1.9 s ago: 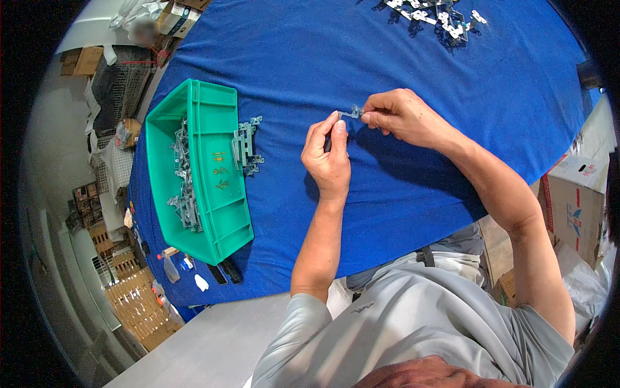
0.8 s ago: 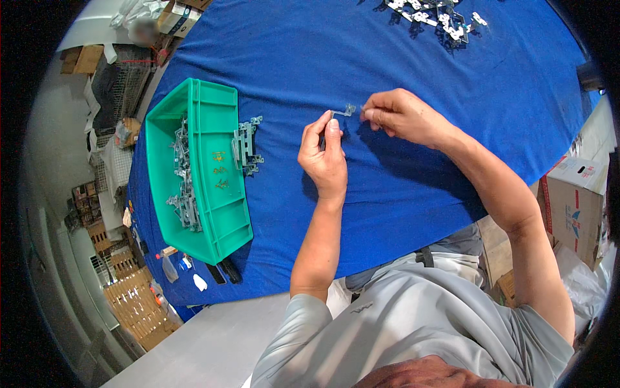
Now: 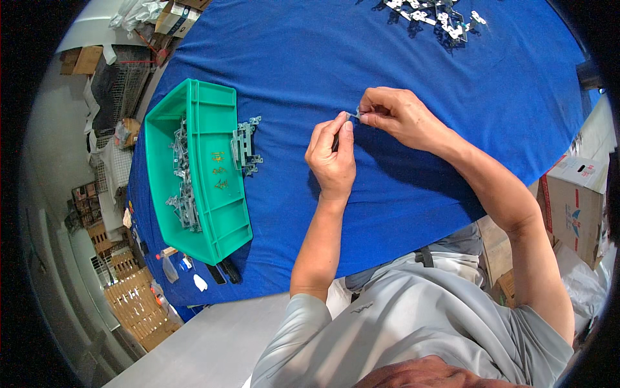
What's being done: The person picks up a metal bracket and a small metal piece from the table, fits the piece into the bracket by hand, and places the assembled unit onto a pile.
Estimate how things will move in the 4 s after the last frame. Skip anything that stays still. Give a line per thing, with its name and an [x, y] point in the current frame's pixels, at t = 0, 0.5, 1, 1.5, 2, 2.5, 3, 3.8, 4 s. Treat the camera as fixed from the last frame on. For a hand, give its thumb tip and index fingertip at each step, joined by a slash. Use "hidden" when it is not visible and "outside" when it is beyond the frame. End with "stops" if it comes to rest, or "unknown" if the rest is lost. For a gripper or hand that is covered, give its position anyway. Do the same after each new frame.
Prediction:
thin metal pin: [358, 113] [358, 113] [356, 109] [359, 110] [358, 112] [358, 111] [363, 97] [357, 110] [358, 113]
left hand: [347, 123]/[345, 113] [332, 121]/[329, 112] [338, 122]/[336, 112] [347, 123]/[346, 114] [335, 121]/[331, 112] [345, 122]/[342, 113] [349, 123]/[348, 114] [340, 122]/[337, 112] [346, 123]/[344, 115]
right hand: [362, 117]/[367, 111] [363, 116]/[363, 123] [360, 117]/[366, 110] [362, 112]/[365, 104] [361, 115]/[365, 121] [361, 116]/[367, 110] [365, 98]/[366, 98] [360, 116]/[368, 111] [361, 119]/[368, 112]

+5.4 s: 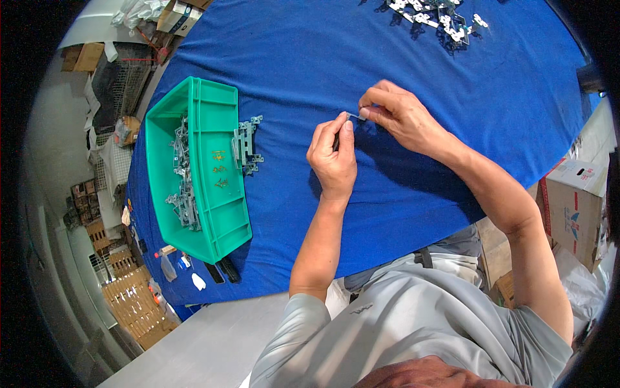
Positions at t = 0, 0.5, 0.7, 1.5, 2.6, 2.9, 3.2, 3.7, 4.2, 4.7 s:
thin metal pin: [360, 110] [372, 105] [363, 110] [361, 110] [370, 94] [361, 113] [363, 111] [362, 114] [369, 100] [362, 113]
left hand: [346, 123]/[346, 114] [339, 123]/[336, 114] [336, 121]/[333, 111] [339, 122]/[335, 112] [355, 124]/[353, 114] [337, 120]/[335, 111] [339, 121]/[335, 111] [348, 122]/[347, 114] [338, 121]/[336, 113] [339, 121]/[336, 111]
right hand: [363, 114]/[367, 109] [369, 97]/[366, 105] [366, 116]/[363, 120] [366, 120]/[366, 110] [369, 94]/[370, 93] [364, 113]/[364, 120] [365, 111]/[366, 113] [363, 114]/[367, 107] [369, 100]/[370, 107] [365, 115]/[366, 114]

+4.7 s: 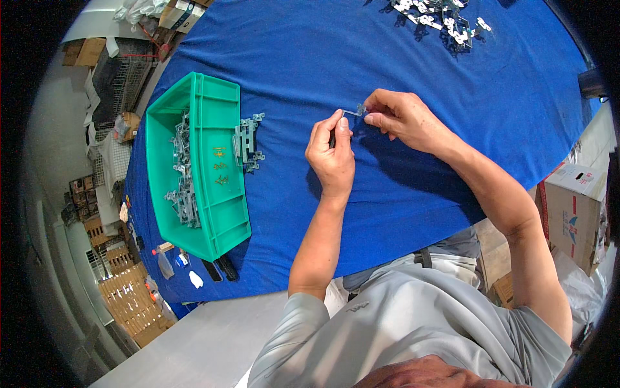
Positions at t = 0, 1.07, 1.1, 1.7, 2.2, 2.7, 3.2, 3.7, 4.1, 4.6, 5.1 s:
bent metal bracket: [345, 113] [353, 116] [351, 113] [298, 109] hidden hidden hidden hidden hidden [263, 144] [263, 144]
bent metal bracket: hidden outside outside outside outside outside outside outside outside [345, 117] [338, 112]
thin metal pin: [365, 113] [371, 92] [371, 92] hidden hidden hidden hidden hidden hidden [365, 84] [368, 93]
left hand: [342, 120]/[339, 111] [348, 124]/[347, 111] [347, 123]/[345, 109] [300, 123]/[297, 110] [274, 105]/[268, 95] outside outside outside [324, 4]/outside [355, 117]/[341, 107] [338, 119]/[334, 107]
right hand: [368, 115]/[369, 114] [372, 93]/[373, 94] [373, 91]/[374, 94] [370, 85]/[370, 88] [356, 91]/[356, 89] [349, 104]/[355, 103] [348, 107]/[354, 108] [348, 108]/[355, 107] [354, 95]/[358, 92] [369, 87]/[364, 82] [372, 96]/[374, 96]

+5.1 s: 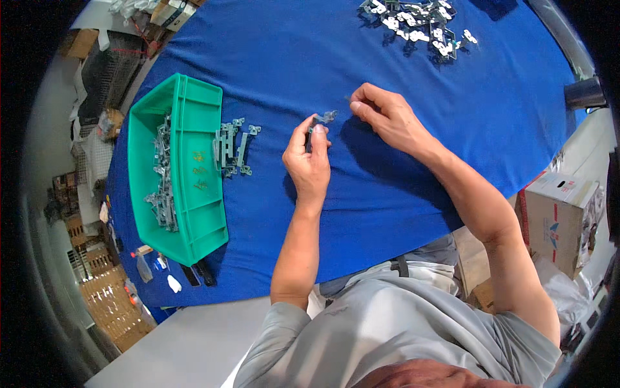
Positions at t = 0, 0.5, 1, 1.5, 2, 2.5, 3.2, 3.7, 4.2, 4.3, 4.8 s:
bent metal bracket: [318, 119] [321, 119] [337, 122] [336, 119] [323, 117] [337, 120] [323, 116] [337, 118] [323, 115] [322, 116] [328, 114]
thin metal pin: [349, 101] [345, 115] [354, 111] [364, 93] [350, 113] [354, 113] [354, 118] [352, 111] [355, 107] [358, 122] [354, 114]
left hand: [318, 126]/[314, 113] [321, 123]/[322, 114] [338, 129]/[334, 109] [338, 125]/[334, 115] [327, 119]/[326, 113] [340, 130]/[335, 113] [323, 119]/[324, 111] [339, 128]/[333, 112] [328, 122]/[326, 114] [321, 119]/[323, 111] [329, 120]/[325, 109]
right hand: [353, 104]/[355, 104] [349, 118]/[350, 119] [357, 111]/[352, 111] [361, 92]/[359, 98] [353, 116]/[355, 121] [354, 108]/[350, 111] [351, 116]/[351, 122] [354, 108]/[352, 110] [356, 104]/[356, 114] [352, 113]/[354, 123] [352, 115]/[355, 121]

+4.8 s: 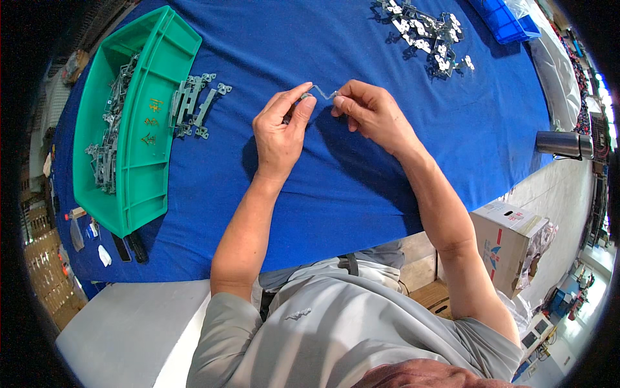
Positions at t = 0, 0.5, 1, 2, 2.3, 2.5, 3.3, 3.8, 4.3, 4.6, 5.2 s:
bent metal bracket: [315, 89] [331, 98] [307, 89] [309, 90] [309, 90] [314, 88] [307, 92] [310, 89] [324, 92] [329, 96] [308, 90]
thin metal pin: [336, 98] [339, 99] [339, 101] [346, 85] [335, 98] [336, 97] [340, 92] [336, 97] [339, 93] [353, 79] [334, 99]
left hand: [310, 97]/[308, 85] [327, 111]/[326, 95] [301, 92]/[303, 87] [308, 97]/[308, 90] [303, 93]/[304, 90] [307, 96]/[305, 84] [300, 94]/[303, 89] [302, 94]/[304, 86] [318, 103]/[315, 87] [327, 107]/[326, 93] [302, 93]/[302, 91]
right hand: [335, 99]/[335, 106] [339, 94]/[333, 98] [336, 96]/[333, 104] [348, 84]/[343, 93] [335, 98]/[332, 109] [336, 98]/[334, 106] [340, 92]/[336, 101] [337, 98]/[335, 108] [344, 86]/[336, 92] [352, 78]/[344, 80] [335, 101]/[333, 111]

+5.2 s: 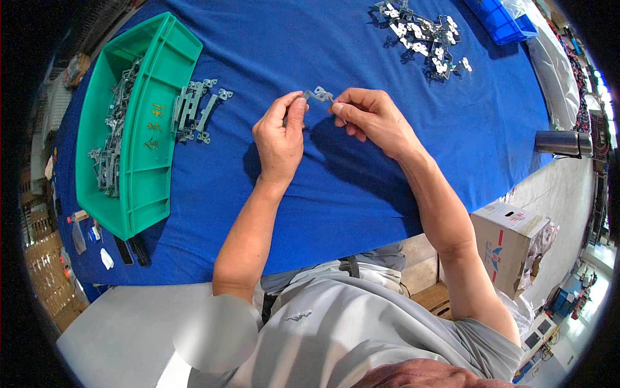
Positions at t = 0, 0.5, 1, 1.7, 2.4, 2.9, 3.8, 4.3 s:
bent metal bracket: [307, 95] [324, 98] [306, 96] [322, 97] [309, 96] [320, 94] [307, 96] [319, 96]
left hand: [301, 98]/[301, 96] [317, 110]/[314, 93] [299, 99]/[300, 92] [315, 108]/[312, 92] [300, 99]/[302, 94] [312, 105]/[309, 90] [300, 99]/[301, 96] [313, 107]/[311, 93]
right hand: [334, 106]/[332, 115] [340, 94]/[334, 97] [339, 98]/[333, 105] [340, 94]/[332, 97] [333, 104]/[331, 115] [337, 102]/[333, 105] [333, 104]/[329, 114] [339, 95]/[332, 99]

